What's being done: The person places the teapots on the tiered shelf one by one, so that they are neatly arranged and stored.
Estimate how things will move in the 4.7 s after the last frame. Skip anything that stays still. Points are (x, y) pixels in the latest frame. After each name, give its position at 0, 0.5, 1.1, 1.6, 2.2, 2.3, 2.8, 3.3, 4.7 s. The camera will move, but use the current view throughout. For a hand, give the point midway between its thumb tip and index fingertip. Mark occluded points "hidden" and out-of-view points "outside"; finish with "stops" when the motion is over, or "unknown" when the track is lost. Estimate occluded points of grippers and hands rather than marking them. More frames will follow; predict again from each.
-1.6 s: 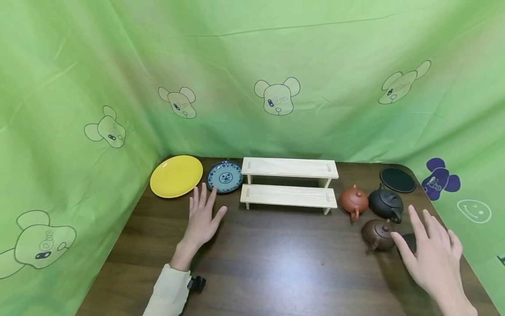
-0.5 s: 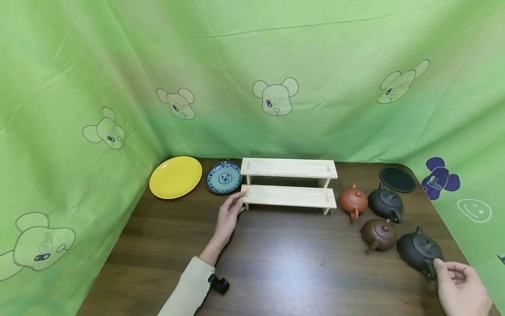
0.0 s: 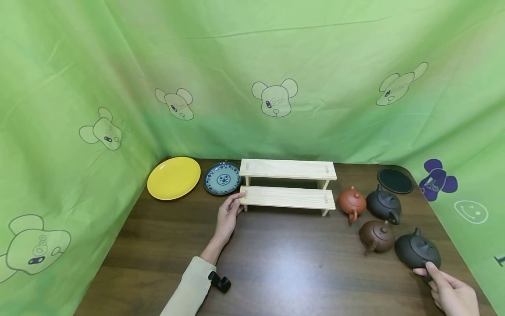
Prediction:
black clay teapot: (417, 251) (415, 249) (424, 246) (431, 245) (422, 233) (418, 229) (383, 211) (350, 199) (302, 184)
right hand: (429, 269) (422, 264) (435, 263) (441, 262) (434, 251) (430, 247) (397, 232) (364, 219) (309, 201)

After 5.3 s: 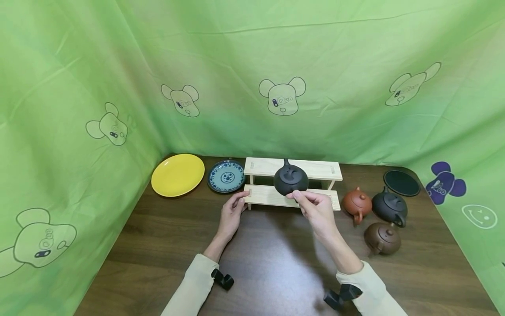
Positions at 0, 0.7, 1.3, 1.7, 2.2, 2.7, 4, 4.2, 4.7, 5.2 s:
black clay teapot: (291, 180) (274, 174) (273, 168) (269, 164) stops
right hand: (295, 196) (276, 189) (271, 179) (268, 174) (268, 169) (269, 170) (286, 177) (289, 179) (302, 185) (321, 196)

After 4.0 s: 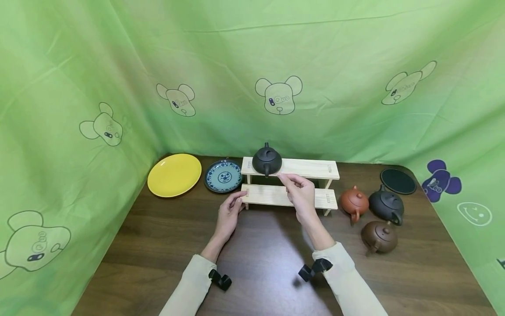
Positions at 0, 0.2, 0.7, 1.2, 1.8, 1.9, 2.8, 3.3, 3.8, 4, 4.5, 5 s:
right hand: (283, 177) (286, 179) (299, 184) (318, 195) (337, 209) (341, 212) (392, 217) (412, 217) (418, 221) (413, 222) (407, 224) (400, 220)

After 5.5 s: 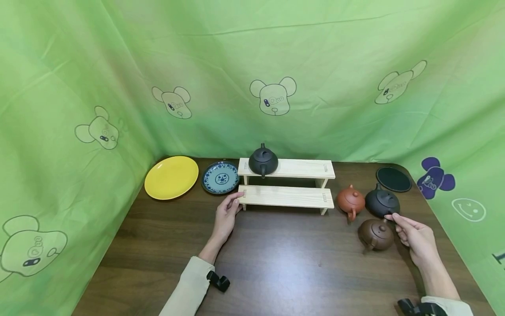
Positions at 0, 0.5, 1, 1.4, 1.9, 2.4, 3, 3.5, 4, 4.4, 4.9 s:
black clay teapot: (382, 203) (386, 203) (390, 203) (397, 198) (388, 193) (376, 190) (360, 184) (340, 177) (326, 171) (318, 167) (315, 165)
right hand: (397, 218) (400, 217) (404, 215) (411, 211) (403, 208) (388, 205) (370, 200) (348, 193) (334, 184) (325, 180) (320, 174)

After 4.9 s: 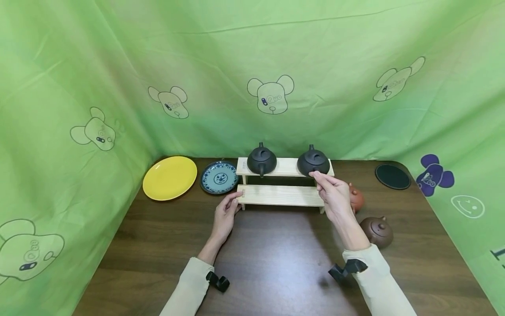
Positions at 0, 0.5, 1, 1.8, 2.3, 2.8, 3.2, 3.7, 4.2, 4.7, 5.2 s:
right hand: (319, 173) (317, 172) (317, 173) (320, 176) (326, 178) (332, 186) (342, 197) (356, 212) (360, 227) (367, 244) (379, 254)

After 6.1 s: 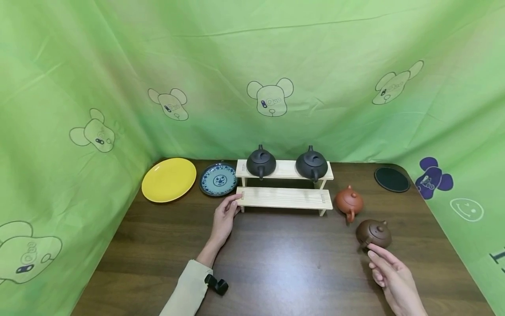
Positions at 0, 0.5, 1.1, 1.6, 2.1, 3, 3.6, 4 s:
dark brown clay teapot: (374, 234) (372, 235) (378, 237) (379, 238) (386, 238) (364, 227) (338, 220) (323, 216)
right hand: (375, 252) (375, 252) (390, 251) (391, 253) (395, 255) (372, 248) (344, 241) (328, 237)

